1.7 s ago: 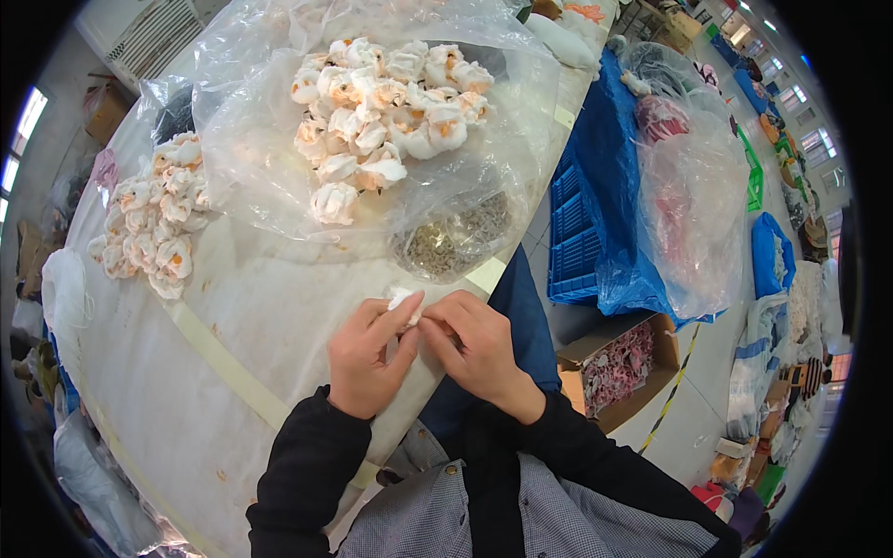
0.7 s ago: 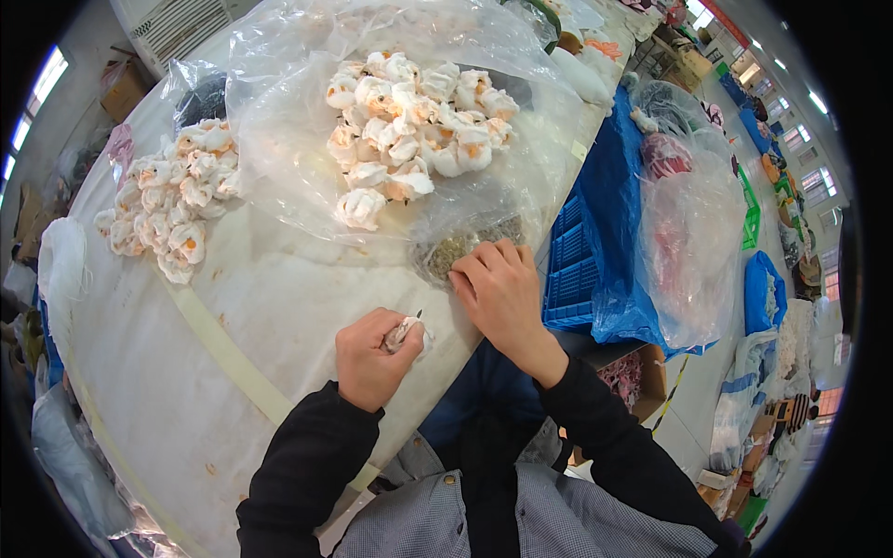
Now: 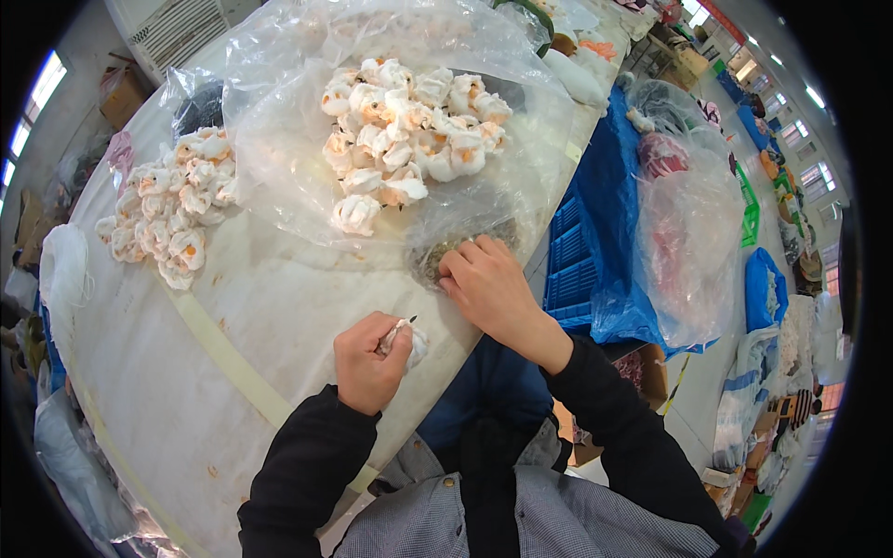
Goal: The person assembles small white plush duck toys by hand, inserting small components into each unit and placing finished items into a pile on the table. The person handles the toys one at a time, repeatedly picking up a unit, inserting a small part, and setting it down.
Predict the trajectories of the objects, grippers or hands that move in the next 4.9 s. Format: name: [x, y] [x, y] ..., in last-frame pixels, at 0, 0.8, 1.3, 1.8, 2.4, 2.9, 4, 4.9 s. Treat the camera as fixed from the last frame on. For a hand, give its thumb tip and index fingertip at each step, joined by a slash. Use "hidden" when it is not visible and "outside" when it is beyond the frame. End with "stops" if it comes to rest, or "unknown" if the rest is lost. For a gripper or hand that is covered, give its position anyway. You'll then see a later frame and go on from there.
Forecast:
white plush duck toy: [406, 343] [405, 340] [406, 342] [407, 341] [405, 343] [407, 343] [422, 354] [412, 357]
left hand: [404, 330]/[403, 332] [402, 327]/[404, 333] [406, 330]/[406, 333] [405, 331]/[407, 333] [404, 333]/[406, 332] [406, 332]/[408, 332] [423, 347]/[424, 345] [406, 348]/[405, 342]
right hand: [445, 282]/[449, 274] [447, 278]/[450, 271] [438, 269]/[443, 263] [433, 268]/[437, 260] [443, 274]/[446, 264] [444, 273]/[447, 266] [438, 343]/[438, 335] [429, 343]/[432, 337]

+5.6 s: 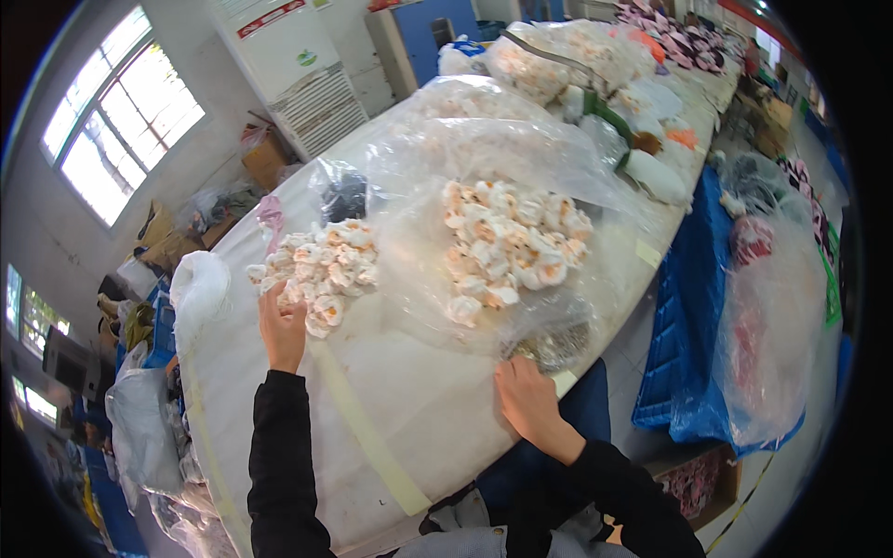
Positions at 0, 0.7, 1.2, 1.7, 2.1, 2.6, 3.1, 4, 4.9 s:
pile of white plush duck toys: [325, 269] [325, 269] [319, 270] [331, 269] [341, 272] [368, 316] [388, 340] [389, 348] [389, 348]
left hand: [301, 306]/[284, 284] [263, 306]/[247, 300] [257, 280]/[255, 268] [266, 273]/[274, 259] [314, 271]/[306, 254] [339, 309]/[322, 289] [340, 330]/[328, 311] [342, 266]/[331, 252] [360, 291]/[360, 274]
right hand: [501, 385]/[504, 380] [406, 370]/[410, 335] [421, 235]/[426, 236] [406, 226]/[405, 220] [372, 241]/[370, 227] [393, 281]/[384, 270] [457, 301]/[444, 271] [512, 389]/[509, 385] [503, 381]/[503, 380]

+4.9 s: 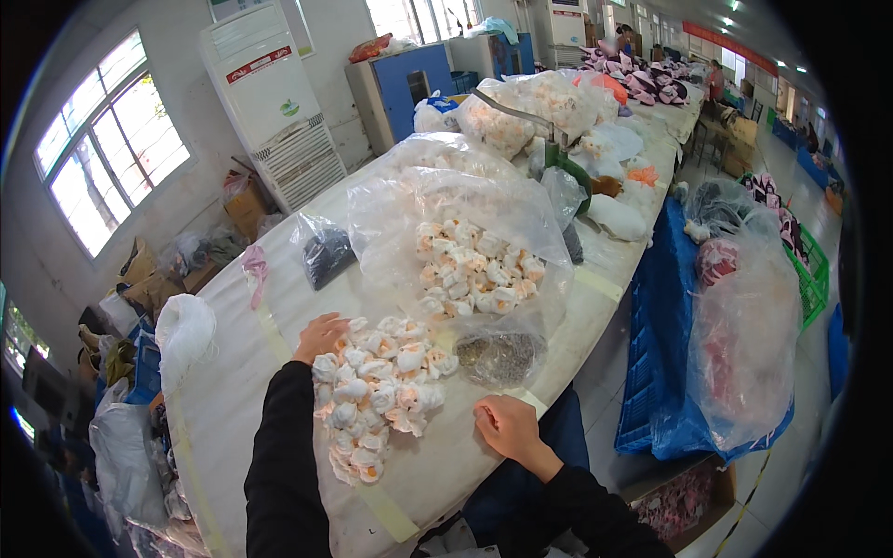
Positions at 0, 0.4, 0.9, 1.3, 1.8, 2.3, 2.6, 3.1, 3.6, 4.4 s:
white plush duck toy: hidden hidden [305, 368] [306, 379] [291, 367] [295, 372] [282, 351] [491, 445] [488, 453] [482, 459]
left hand: [344, 337]/[344, 321] [331, 355]/[332, 343] [307, 374]/[302, 368] [308, 382]/[301, 376] [266, 362]/[254, 358] [297, 372]/[289, 377] [291, 360]/[289, 354] [479, 445]/[481, 428] [484, 448]/[483, 430] [482, 449]/[483, 437]
right hand: [481, 413]/[481, 412] [485, 412]/[486, 412] [493, 409]/[493, 409] [496, 408]/[495, 411] [487, 411]/[487, 410] [479, 411]/[482, 412] [479, 416]/[483, 416] [495, 452]/[507, 422] [499, 456]/[494, 436] [499, 453]/[501, 444]

